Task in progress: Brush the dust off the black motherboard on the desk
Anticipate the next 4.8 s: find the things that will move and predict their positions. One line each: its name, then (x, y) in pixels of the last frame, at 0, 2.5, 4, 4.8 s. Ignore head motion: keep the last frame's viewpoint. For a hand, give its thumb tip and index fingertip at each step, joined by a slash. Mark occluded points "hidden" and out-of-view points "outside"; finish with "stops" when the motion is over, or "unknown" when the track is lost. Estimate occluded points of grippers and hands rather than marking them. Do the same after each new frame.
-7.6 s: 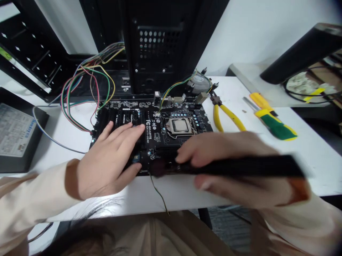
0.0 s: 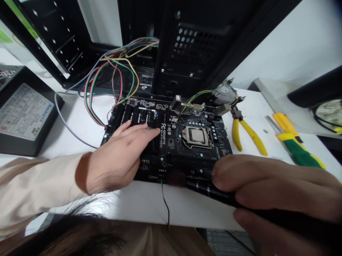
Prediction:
black dusting brush: (238, 201) (166, 244) hidden hidden
left hand: (131, 151)/(158, 133) (68, 219)/(87, 192) (88, 172)/(100, 150) (77, 180)/(86, 151)
right hand: (222, 199)/(232, 207) (160, 248)/(153, 250) unknown

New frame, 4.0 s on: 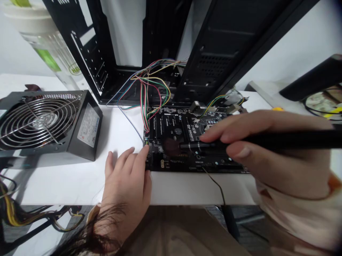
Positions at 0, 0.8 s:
black dusting brush: (232, 146) (222, 185)
left hand: (142, 168)/(147, 149) (134, 176)/(140, 150)
right hand: (216, 140)/(214, 141) (186, 188)/(194, 187)

